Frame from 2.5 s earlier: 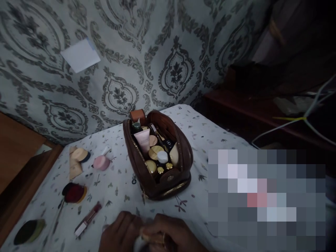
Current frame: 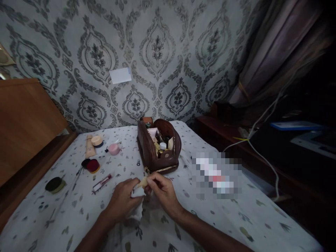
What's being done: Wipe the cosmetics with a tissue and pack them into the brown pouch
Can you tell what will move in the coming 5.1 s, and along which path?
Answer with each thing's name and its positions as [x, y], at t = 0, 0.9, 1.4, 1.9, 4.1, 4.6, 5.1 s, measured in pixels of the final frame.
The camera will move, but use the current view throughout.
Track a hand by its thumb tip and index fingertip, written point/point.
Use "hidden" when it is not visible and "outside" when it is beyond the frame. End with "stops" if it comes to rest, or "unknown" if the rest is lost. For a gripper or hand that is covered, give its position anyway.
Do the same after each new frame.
beige cosmetic tube: [143, 183] [136, 178] [134, 182] [130, 185] hidden hidden [156, 134]
white tissue: [137, 201] [115, 184] [116, 185] [117, 187] hidden hidden [145, 193]
left hand: [138, 195]/[137, 194] [112, 166]/[118, 173] unknown
right hand: [147, 177]/[147, 185] [146, 179]/[145, 179] [143, 184]/[143, 183] [137, 192]/[140, 193] [155, 131]/[158, 135] [157, 133]/[158, 135] [158, 128]/[159, 131]

